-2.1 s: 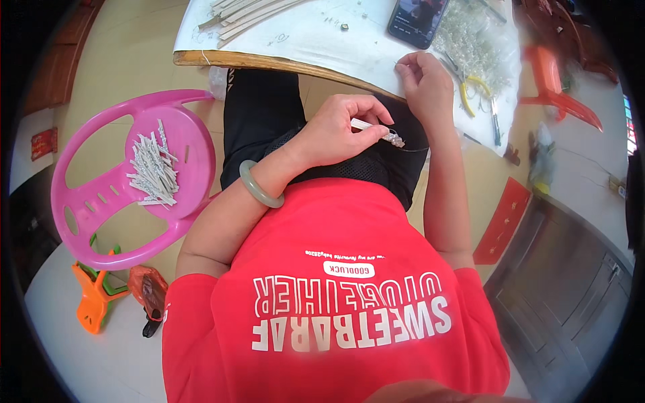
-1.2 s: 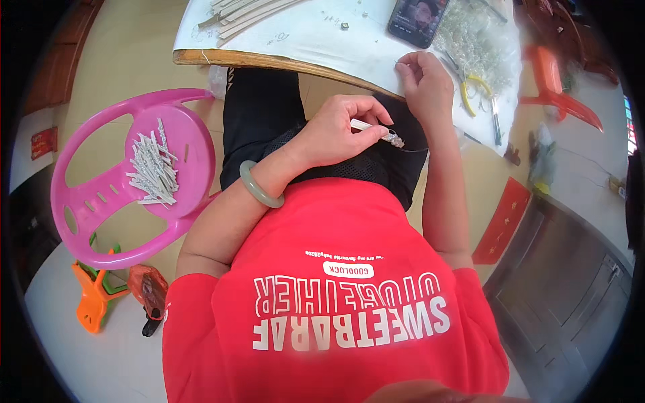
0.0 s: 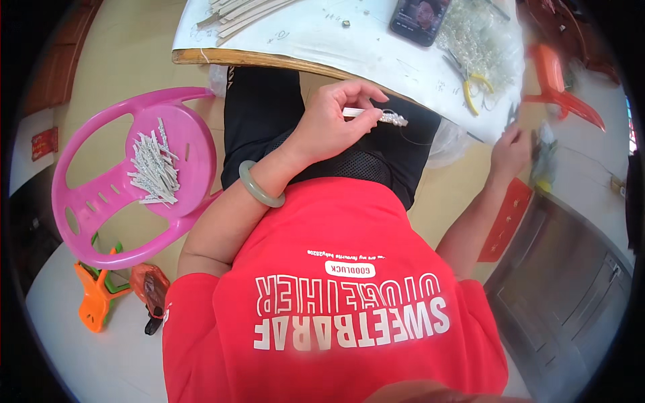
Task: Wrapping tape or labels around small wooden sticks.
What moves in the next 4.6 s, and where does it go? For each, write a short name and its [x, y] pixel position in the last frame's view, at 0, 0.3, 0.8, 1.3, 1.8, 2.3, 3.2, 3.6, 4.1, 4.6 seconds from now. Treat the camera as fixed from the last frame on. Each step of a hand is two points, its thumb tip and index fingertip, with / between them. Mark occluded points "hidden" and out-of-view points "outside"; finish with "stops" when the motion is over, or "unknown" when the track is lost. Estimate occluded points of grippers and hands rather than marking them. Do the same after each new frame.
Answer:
green-handled thread snips: [512, 116] [499, 113] [408, 123] [398, 121] [402, 121] [399, 119] [471, 99] [504, 121] [502, 126] [502, 126]
left hand: [372, 118]/[383, 107] [373, 113]/[385, 97] [370, 108]/[381, 88] [369, 107]/[381, 84] [370, 109]/[386, 89] [374, 113]/[389, 86] [370, 114]/[383, 83] [369, 112]/[384, 83] [369, 113]/[381, 92] [368, 115]/[384, 94]
right hand: [507, 126]/[507, 127] [500, 111]/[491, 109] [405, 129]/[402, 127] [394, 129]/[393, 132] [400, 131]/[401, 136] [397, 127]/[394, 133] [454, 108]/[446, 111] [497, 115]/[507, 113] [412, 70]/[412, 57] [418, 73]/[422, 73]

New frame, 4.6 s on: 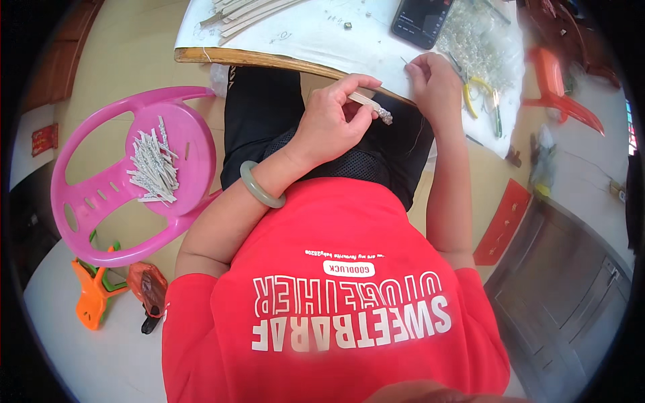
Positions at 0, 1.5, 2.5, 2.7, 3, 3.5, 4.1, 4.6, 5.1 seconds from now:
beaded fabric strip: [368, 103] [370, 107] [133, 141] [147, 150] [141, 165] hidden hidden hidden hidden
needle with thread: [405, 61] [444, 68] [435, 74] hidden hidden hidden hidden hidden hidden
left hand: [363, 110]/[379, 90] [367, 114]/[379, 97] [120, 172]/[118, 165] [135, 171]/[133, 166] [144, 178]/[144, 173] [149, 169]/[138, 174] [326, 46]/[319, 14] unknown
right hand: [412, 69]/[415, 69] [447, 71]/[447, 67] [437, 80]/[436, 76] [456, 91]/[453, 86] [453, 87]/[450, 83] [438, 89]/[439, 83] [424, 87]/[424, 83] [422, 91]/[423, 86] unknown

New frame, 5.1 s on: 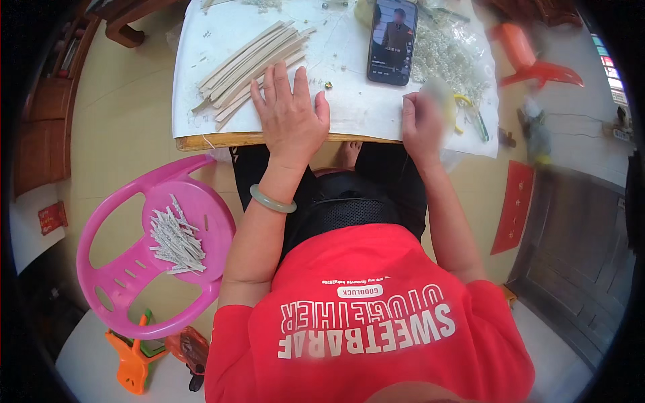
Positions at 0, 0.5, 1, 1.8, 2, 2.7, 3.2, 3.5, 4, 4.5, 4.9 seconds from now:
plain beige fabric strip: hidden [317, 85] [301, 76] [322, 143] [322, 142] [334, 141] [315, 145] [317, 121] [316, 135] [316, 133] [313, 121]
needle with thread: hidden hidden hidden [390, 81] [394, 89] [349, 129] [352, 137] [364, 100] [356, 107] [353, 108] [358, 121]
left hand: [318, 96]/[302, 71] [309, 90]/[305, 83] [302, 74]/[300, 72] [331, 120]/[336, 110] [335, 123]/[336, 110] [344, 133]/[342, 125] [344, 145]/[350, 138] [355, 116]/[361, 109] [349, 127]/[357, 121] [352, 124]/[354, 123] [348, 121]/[354, 121]

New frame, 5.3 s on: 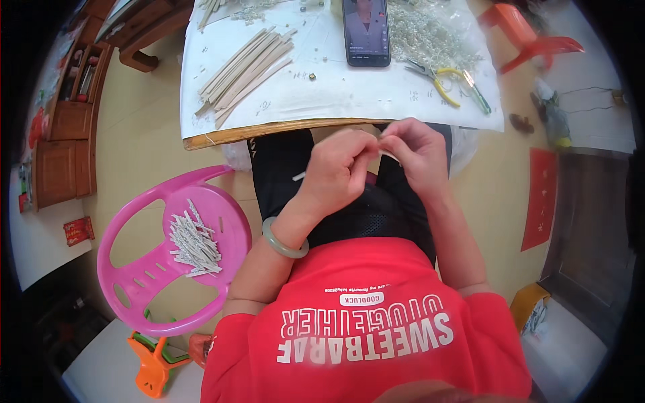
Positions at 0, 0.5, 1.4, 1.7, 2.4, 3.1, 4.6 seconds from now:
plain beige fabric strip: [345, 160] [342, 153] [353, 165] [358, 168] [355, 153] [356, 157] [330, 172]
needle with thread: [368, 126] [376, 144] [381, 153] [406, 141] [377, 151] [402, 131] [506, 186]
left hand: [370, 163]/[375, 159] [355, 156]/[364, 152] [366, 173]/[375, 168] [368, 179]/[373, 177] [363, 159]/[363, 155] [370, 175]/[376, 169] [338, 166]/[352, 154]
right hand: [386, 141]/[385, 137] [385, 136]/[383, 133] [389, 140]/[384, 137] [424, 111]/[420, 109] [394, 144]/[388, 138] [423, 117]/[421, 113] [520, 177]/[516, 177]

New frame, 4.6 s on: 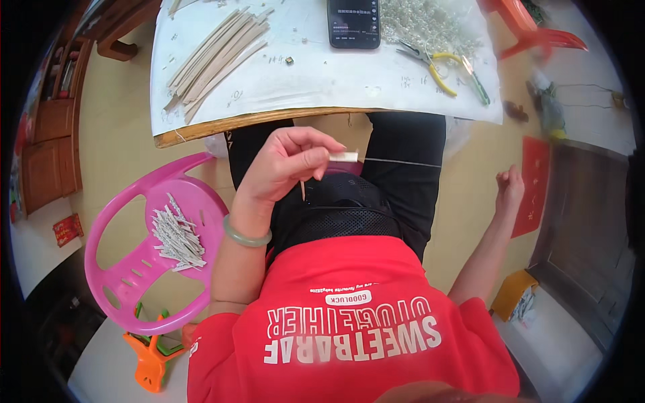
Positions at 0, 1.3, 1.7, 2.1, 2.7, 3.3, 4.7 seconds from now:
plain beige fabric strip: [317, 158] [345, 137] [357, 135] [360, 132] [361, 128] [351, 128] [355, 138]
string of pearl and crystal beads: hidden hidden [359, 156] [366, 132] [364, 129] [354, 123] [359, 135]
left hand: [326, 153]/[341, 140] [351, 136]/[355, 131] [358, 133]/[361, 129] [365, 132]/[370, 132] [359, 128]/[362, 132] [353, 130]/[356, 125] [358, 139]/[354, 133]
right hand: [513, 167]/[508, 167] [449, 76]/[444, 72] [376, 149]/[374, 146] [379, 132]/[385, 132] [379, 129]/[378, 130] [375, 129]/[373, 127] [371, 136]/[368, 128]

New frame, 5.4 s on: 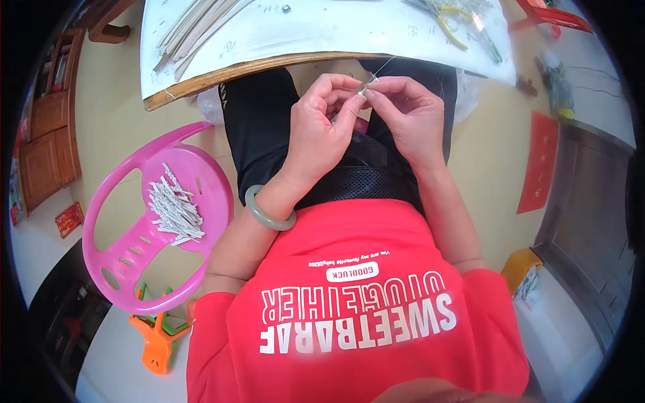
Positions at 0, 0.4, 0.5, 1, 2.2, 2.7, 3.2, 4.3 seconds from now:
plain beige fabric strip: [358, 97] [357, 94] [350, 93] [339, 89] [346, 49] [357, 53] [342, 50] [242, 58]
string of pearl and crystal beads: [363, 93] [360, 90] [353, 87] [333, 105] [355, 42] [352, 43] [350, 43] [248, 50]
left hand: [360, 100]/[361, 93] [358, 96]/[360, 92] [351, 91]/[355, 88] [341, 84]/[348, 79] [354, 48]/[355, 47] [357, 54]/[349, 56] [351, 46]/[352, 45] [267, 57]/[263, 50]
right hand: [371, 97]/[371, 88] [375, 93]/[374, 84] [382, 88]/[380, 80] [368, 88]/[365, 81] [367, 39]/[363, 41] [367, 46]/[363, 43] [382, 62]/[382, 47] [576, 135]/[575, 119]

